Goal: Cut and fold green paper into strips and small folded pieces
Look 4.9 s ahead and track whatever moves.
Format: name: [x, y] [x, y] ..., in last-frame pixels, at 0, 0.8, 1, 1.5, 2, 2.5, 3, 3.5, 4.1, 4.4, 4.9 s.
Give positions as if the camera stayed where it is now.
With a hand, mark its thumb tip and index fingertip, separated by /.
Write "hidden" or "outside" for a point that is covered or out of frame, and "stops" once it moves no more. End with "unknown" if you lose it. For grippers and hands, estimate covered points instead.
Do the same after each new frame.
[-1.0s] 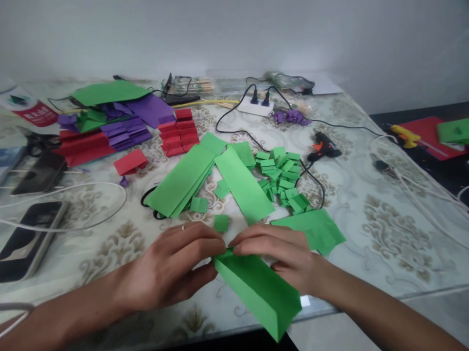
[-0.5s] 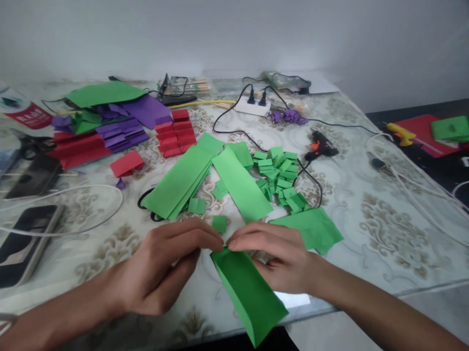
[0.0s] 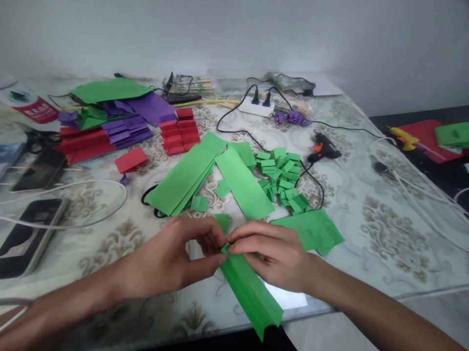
creased green paper strip: [251, 291] [249, 296] [248, 298] [240, 298] [242, 277] [243, 252] [241, 251] [242, 250] [244, 255] [248, 263] [245, 265]
left hand: [225, 256]/[224, 255] [227, 246]/[226, 256] [227, 247]/[226, 257] [226, 246]/[223, 257] [224, 237]/[222, 248] [224, 233]/[220, 244] [222, 234]/[220, 243] [222, 234]/[224, 243] [221, 238]/[227, 235] [221, 253]/[233, 247] [222, 259]/[230, 245]
right hand: [241, 249]/[231, 256] [238, 245]/[233, 253] [239, 248]/[233, 253] [240, 252]/[233, 255] [238, 249]/[232, 246] [237, 240]/[233, 240] [235, 239]/[232, 240] [235, 239]/[229, 239] [236, 234]/[234, 239] [233, 234]/[236, 237] [233, 235]/[229, 231]

